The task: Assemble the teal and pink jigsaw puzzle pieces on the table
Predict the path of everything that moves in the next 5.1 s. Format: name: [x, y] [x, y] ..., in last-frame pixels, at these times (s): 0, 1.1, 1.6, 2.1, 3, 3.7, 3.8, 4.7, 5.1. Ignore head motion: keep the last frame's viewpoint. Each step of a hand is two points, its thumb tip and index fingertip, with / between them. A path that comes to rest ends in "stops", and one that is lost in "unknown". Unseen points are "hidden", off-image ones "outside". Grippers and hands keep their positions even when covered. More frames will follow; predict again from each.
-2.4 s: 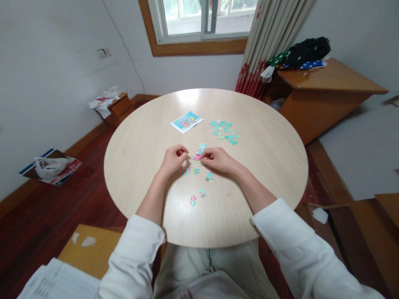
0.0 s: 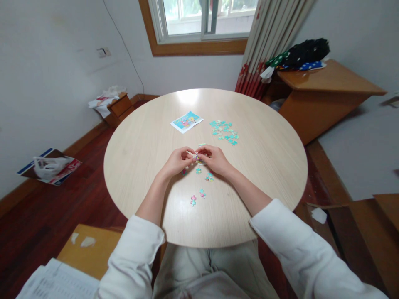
left hand: [199, 160]/[196, 157] [198, 161]/[195, 159] [194, 161]/[193, 162] [194, 160]/[195, 156] [195, 160]/[198, 159] [195, 160]/[197, 158] [195, 160]/[197, 158] [186, 160]/[196, 162] [171, 148]/[177, 147]
right hand: [197, 155]/[195, 154] [195, 158]/[195, 153] [195, 161]/[193, 160] [196, 160]/[194, 160] [196, 159]/[194, 160] [195, 159]/[196, 160] [196, 159]/[196, 160] [204, 151]/[199, 152] [194, 161]/[190, 161]

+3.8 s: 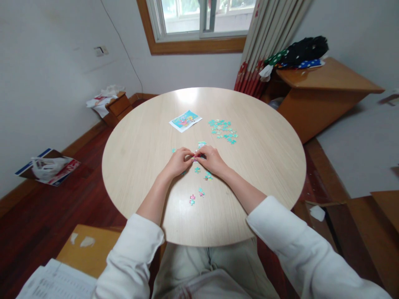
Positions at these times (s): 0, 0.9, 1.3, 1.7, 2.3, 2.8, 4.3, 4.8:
pink and teal puzzle piece: hidden hidden [184, 171] [184, 171] [185, 172] [199, 144] [190, 151] [190, 153]
left hand: [194, 159]/[196, 157] [185, 159]/[195, 161] [169, 148]/[176, 146] [165, 149]/[167, 144] [168, 150]/[170, 146] [177, 148]/[178, 146] [189, 152]/[188, 151] [189, 153]/[190, 152]
right hand: [194, 158]/[195, 159] [202, 150]/[198, 151] [192, 160]/[189, 160] [183, 175]/[183, 170] [185, 176]/[186, 172] [197, 147]/[196, 144] [196, 158]/[196, 147] unknown

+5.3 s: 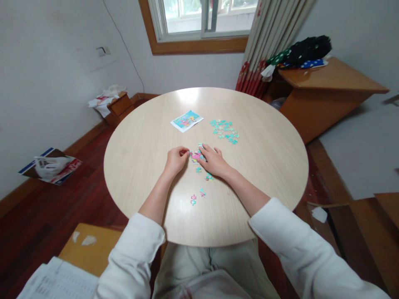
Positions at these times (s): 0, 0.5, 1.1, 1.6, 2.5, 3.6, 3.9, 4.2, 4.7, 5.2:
left hand: [189, 153]/[190, 152] [188, 153]/[190, 152] [188, 154]/[189, 154] [188, 155]/[189, 156] [182, 152]/[189, 151] [164, 147]/[172, 145] [165, 148]/[167, 146] [174, 151]/[175, 147] [175, 151]/[177, 148] [175, 151]/[179, 149]

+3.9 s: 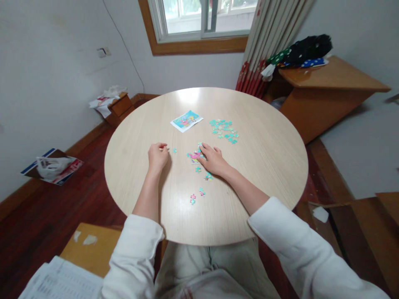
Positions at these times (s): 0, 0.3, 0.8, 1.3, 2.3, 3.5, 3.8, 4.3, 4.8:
teal patterned puzzle piece: [209, 174] [209, 174] [209, 174] [209, 174] [209, 172] [202, 150] [200, 152] stops
left hand: [165, 148]/[167, 146] [174, 151]/[175, 147] [175, 151]/[177, 148] [174, 151]/[178, 149] [174, 151]/[178, 150] [190, 161]/[200, 162] stops
right hand: [197, 157]/[197, 148] [203, 151]/[200, 144] [210, 146]/[205, 140] [208, 162]/[207, 163] [210, 173]/[210, 172] [204, 149]/[201, 149] [201, 152]/[197, 151] stops

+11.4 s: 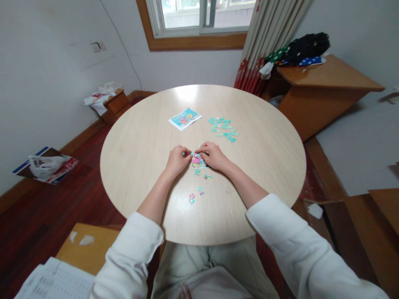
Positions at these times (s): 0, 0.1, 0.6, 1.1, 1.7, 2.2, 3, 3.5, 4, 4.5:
teal patterned puzzle piece: [193, 154] [193, 154] [193, 152] [193, 152] [193, 152] [193, 152] [194, 152] [190, 152] [188, 152] [185, 151]
left hand: [191, 155]/[192, 155] [191, 155]/[192, 155] [190, 154]/[191, 154] [191, 153]/[191, 154] [192, 153]/[192, 154] [191, 153]/[193, 155] [193, 154]/[194, 153] [189, 153]/[191, 153] [185, 152]/[191, 152] [181, 151]/[185, 151]
right hand: [200, 153]/[193, 153] [200, 153]/[193, 153] [201, 152]/[194, 152] [201, 151]/[194, 149] [200, 152]/[194, 150] [199, 153]/[194, 152] [198, 154]/[194, 152] [200, 153]/[195, 152] [201, 152]/[195, 151] [205, 149]/[201, 150]

